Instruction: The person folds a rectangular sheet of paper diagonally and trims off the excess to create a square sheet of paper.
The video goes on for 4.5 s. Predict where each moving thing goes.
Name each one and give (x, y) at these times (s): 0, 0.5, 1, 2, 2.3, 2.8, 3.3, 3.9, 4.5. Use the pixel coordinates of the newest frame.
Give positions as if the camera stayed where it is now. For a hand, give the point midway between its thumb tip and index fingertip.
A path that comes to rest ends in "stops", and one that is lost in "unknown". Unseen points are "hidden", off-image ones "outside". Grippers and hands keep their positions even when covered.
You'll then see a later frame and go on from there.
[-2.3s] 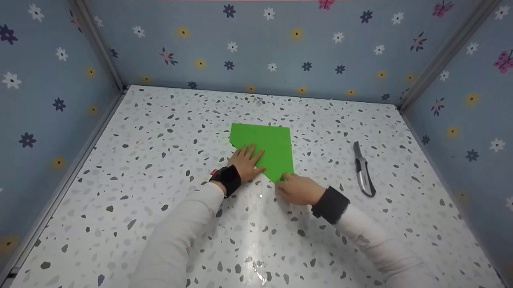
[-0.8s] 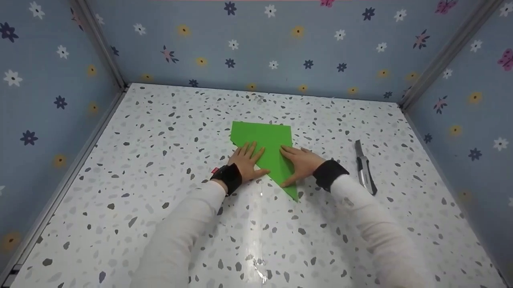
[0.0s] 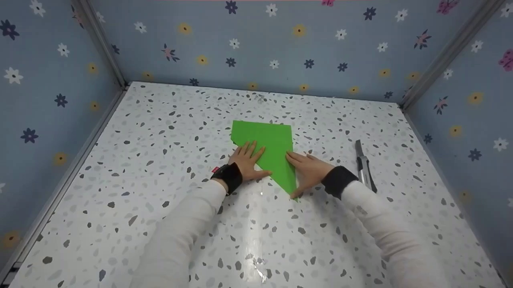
left hand: (261, 157) (263, 158) (271, 166) unknown

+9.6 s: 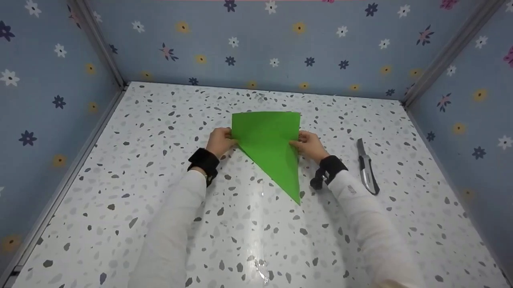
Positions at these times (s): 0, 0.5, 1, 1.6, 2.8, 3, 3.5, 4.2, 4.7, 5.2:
green sheet of paper: (270, 146) (271, 147) (272, 151) (274, 162) (273, 166) (272, 166) (270, 166) (269, 168) stops
left hand: (232, 134) (232, 135) (231, 135) (237, 142) (235, 138) (240, 138) (238, 139) (239, 146) (257, 147) (259, 147)
right hand: (285, 136) (287, 137) (288, 139) (286, 142) (287, 144) (282, 146) (282, 144) (282, 147) (280, 147) (278, 146)

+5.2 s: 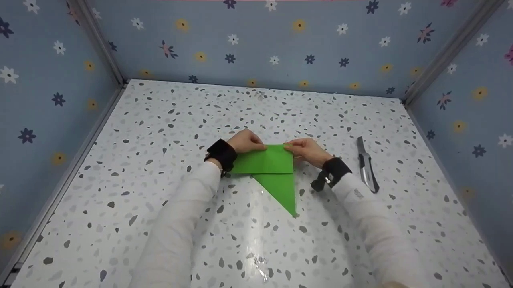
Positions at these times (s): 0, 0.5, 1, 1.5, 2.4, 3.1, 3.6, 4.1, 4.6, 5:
right hand: (278, 144) (279, 145) (277, 146) (276, 147) (275, 149) (271, 158) stops

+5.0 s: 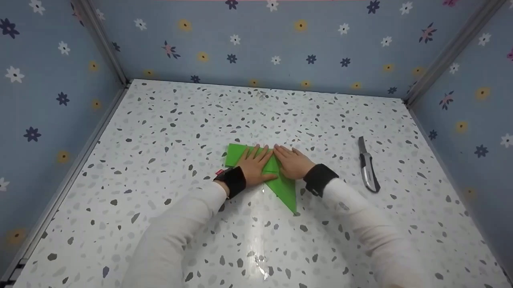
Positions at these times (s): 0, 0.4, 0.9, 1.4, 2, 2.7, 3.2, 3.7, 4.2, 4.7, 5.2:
right hand: (272, 154) (277, 153) (279, 154) (285, 154) unknown

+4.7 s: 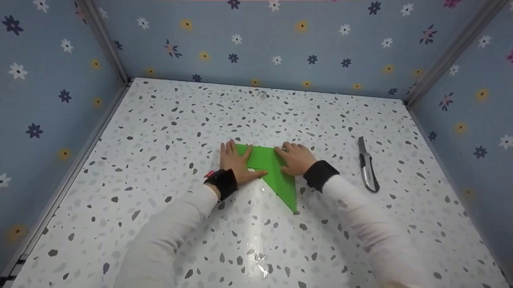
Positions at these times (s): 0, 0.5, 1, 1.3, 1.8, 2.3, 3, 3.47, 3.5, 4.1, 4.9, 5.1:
right hand: (273, 153) (268, 153) (264, 155) (262, 155) (264, 155) (275, 155) (285, 155) (287, 155) (288, 155) (285, 156) (276, 158) (277, 160)

